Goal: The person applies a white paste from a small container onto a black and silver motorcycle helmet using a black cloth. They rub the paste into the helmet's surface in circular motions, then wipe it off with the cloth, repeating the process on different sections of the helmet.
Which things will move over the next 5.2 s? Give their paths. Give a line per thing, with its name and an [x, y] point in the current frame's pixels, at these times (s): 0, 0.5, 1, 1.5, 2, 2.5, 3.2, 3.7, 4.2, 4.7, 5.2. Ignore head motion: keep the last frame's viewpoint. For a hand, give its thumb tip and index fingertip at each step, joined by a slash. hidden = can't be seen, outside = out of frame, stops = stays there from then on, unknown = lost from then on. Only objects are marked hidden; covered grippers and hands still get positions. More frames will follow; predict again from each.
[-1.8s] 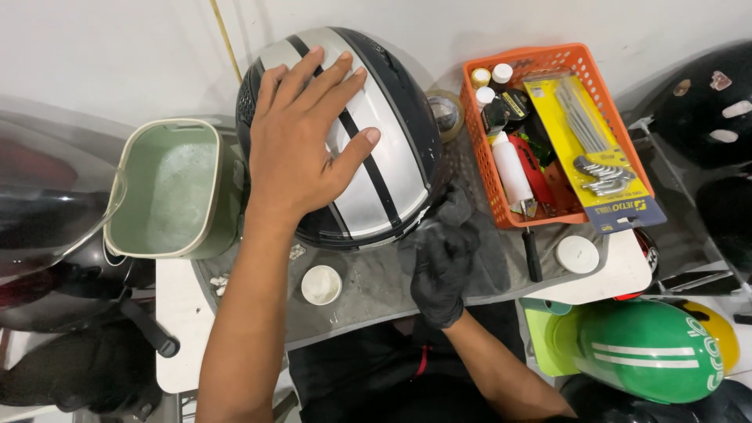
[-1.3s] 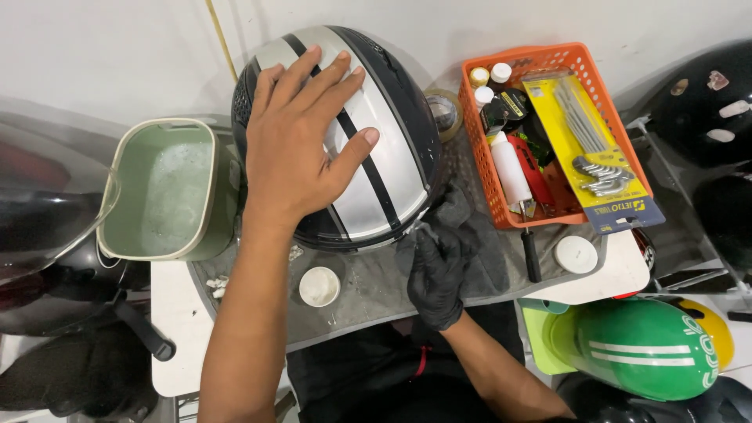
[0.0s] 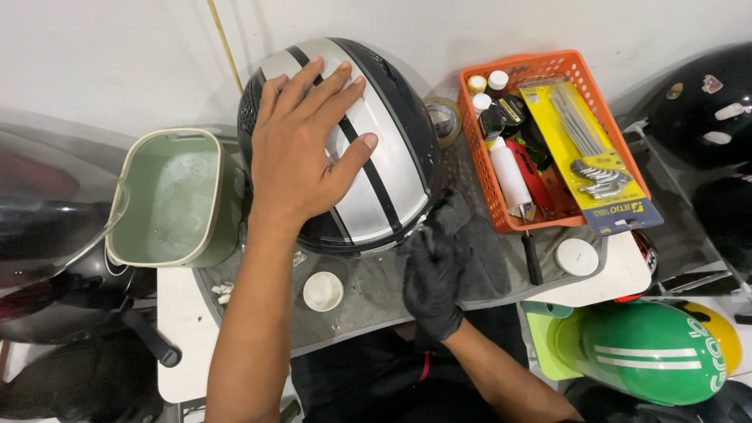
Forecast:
right hand: [418, 255]/[416, 231] [407, 267]/[418, 233] [404, 263]/[427, 221] [422, 247]/[455, 207] [398, 265]/[407, 235] [389, 272]/[407, 242] [378, 278]/[398, 243] [371, 288]/[388, 251] [406, 249]/[436, 204] [393, 263]/[431, 216] [382, 268]/[416, 217]

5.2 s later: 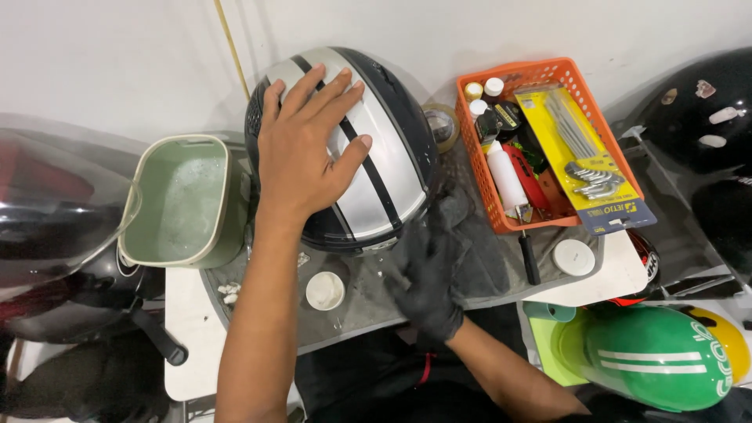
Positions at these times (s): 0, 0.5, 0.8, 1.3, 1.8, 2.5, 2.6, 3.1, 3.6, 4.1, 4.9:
dark gray cloth: [461, 247] [461, 242] [460, 245] [455, 247] [457, 246] [458, 245] [456, 245] [458, 245] [456, 245] [445, 251] [456, 248]
right hand: [380, 268]/[413, 218] [402, 245]/[428, 193] [390, 258]/[414, 203] [371, 278]/[386, 241] [384, 268]/[402, 239] [384, 264]/[402, 240] [369, 275]/[378, 251] [371, 269]/[379, 244] [370, 273]/[376, 245] [374, 268]/[371, 244] [400, 247]/[435, 196]

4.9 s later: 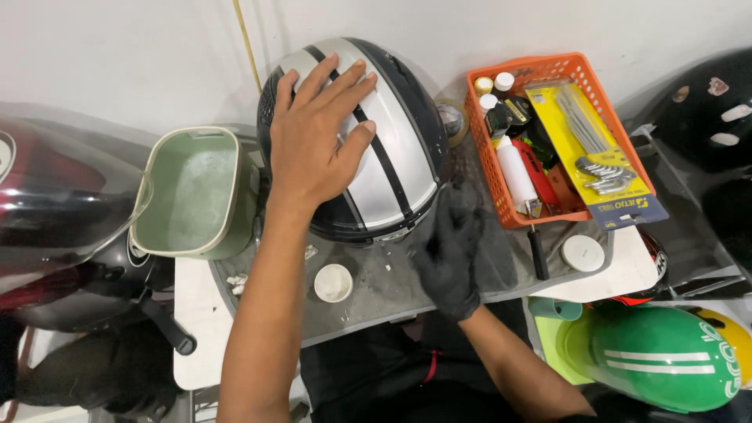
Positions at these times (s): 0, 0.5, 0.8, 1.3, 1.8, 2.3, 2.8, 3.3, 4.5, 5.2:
dark gray cloth: [466, 239] [470, 237] [469, 239] [466, 240] [458, 238] [422, 247] [420, 247] [427, 250] [441, 244] [451, 235]
left hand: [369, 122]/[375, 79] [369, 121]/[376, 79] [370, 120]/[376, 78] [371, 122]/[377, 78] [369, 123]/[374, 79] [363, 118]/[362, 90] [363, 119]/[364, 97] [396, 289]/[399, 276] [412, 291]/[411, 279] [315, 216]/[270, 172]
right hand: [410, 237]/[446, 187] [378, 283]/[404, 229] [379, 285]/[407, 227] [376, 282]/[415, 224] [375, 286]/[393, 241] [424, 250]/[429, 228] [443, 229]/[447, 224] [451, 241]/[445, 214] [408, 265]/[420, 245] [451, 172]/[438, 164]

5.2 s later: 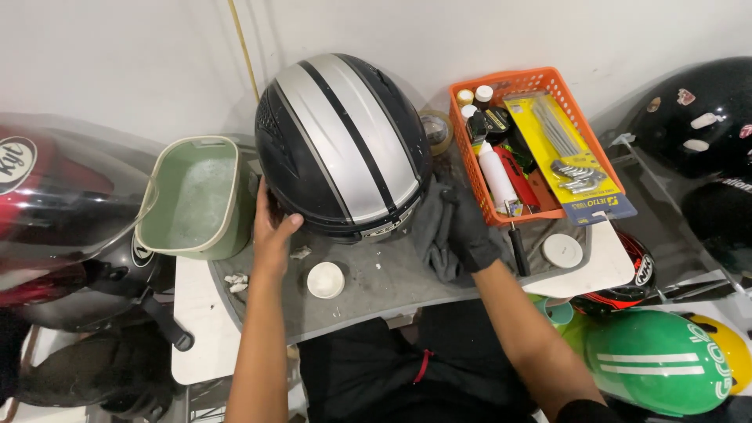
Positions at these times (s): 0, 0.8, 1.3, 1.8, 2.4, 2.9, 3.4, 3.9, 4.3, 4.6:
black and silver striped helmet: [343, 148] [345, 164] [345, 146] [341, 142] [343, 149] stops
dark gray cloth: [437, 233] [436, 241] [436, 225] [458, 215] [436, 233] [426, 249] [438, 259] [427, 260] [432, 257] [447, 273]
left hand: [307, 211]/[267, 173] [249, 186]/[266, 188] [273, 150]/[252, 113] [307, 151]/[265, 95] [394, 274]/[395, 240] [440, 296]/[454, 279] [418, 267]/[419, 265] [411, 268]/[413, 266] [416, 275]/[412, 258] [450, 271]/[436, 247]
right hand: [435, 173]/[423, 166] [442, 232]/[437, 227] [442, 184]/[441, 186] [479, 173]/[475, 164] [461, 227]/[462, 221] [456, 266]/[448, 260] [441, 291]/[442, 245] [432, 269]/[434, 253] [456, 257]/[451, 246] [463, 245]/[454, 238]

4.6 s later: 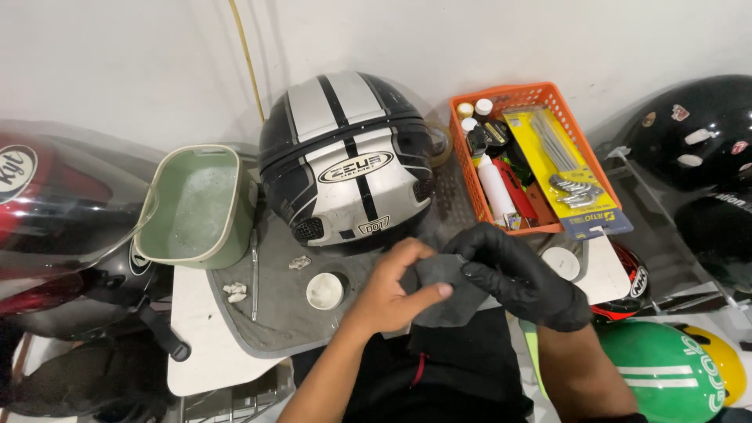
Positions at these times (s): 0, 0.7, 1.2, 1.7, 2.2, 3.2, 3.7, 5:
dark gray cloth: [447, 290] [432, 295] [429, 290] [410, 272] [415, 261] stops
left hand: [449, 287]/[436, 263] [407, 281]/[414, 273] [416, 287]/[416, 257] [345, 180]/[313, 104] [329, 153]/[313, 105] [329, 152]/[314, 106] [327, 151]/[312, 105] [319, 149]/[310, 103]
right hand: [463, 263]/[454, 255] [477, 292]/[468, 287] [449, 264]/[451, 251] [423, 248]/[420, 229] [432, 221]/[433, 202] [425, 235]/[430, 216] [419, 234]/[425, 214] [432, 223]/[449, 202]

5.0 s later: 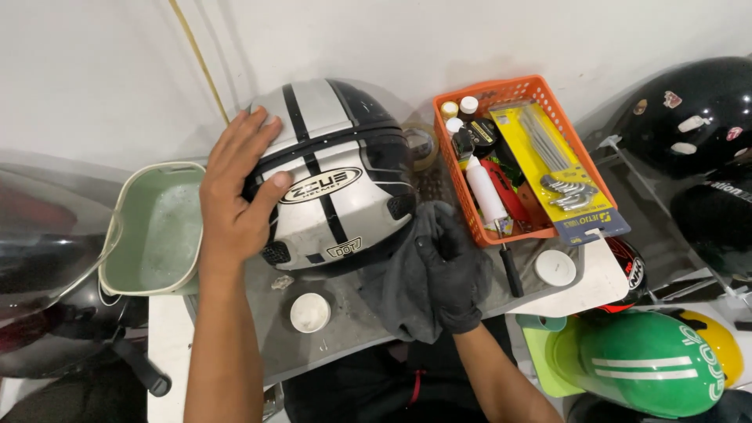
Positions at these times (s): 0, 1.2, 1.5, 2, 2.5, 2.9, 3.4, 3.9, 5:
dark gray cloth: [409, 278] [409, 278] [414, 274] [405, 280] [404, 287] [406, 286] [409, 279] [410, 262] [443, 263]
left hand: [291, 173]/[277, 122] [289, 167]/[278, 118] [290, 164]/[278, 117] [288, 165]/[275, 116] [290, 163]/[277, 115] [290, 163]/[277, 116] [288, 161]/[279, 116] [289, 163]/[279, 118] [256, 185]/[242, 146]
right hand: [424, 235]/[440, 210] [412, 253]/[407, 224] [403, 249]/[384, 219] [414, 248]/[393, 222] [407, 245]/[407, 222] [410, 244]/[427, 221] [411, 245]/[409, 233] [373, 243]/[378, 221] [459, 228]/[456, 189]

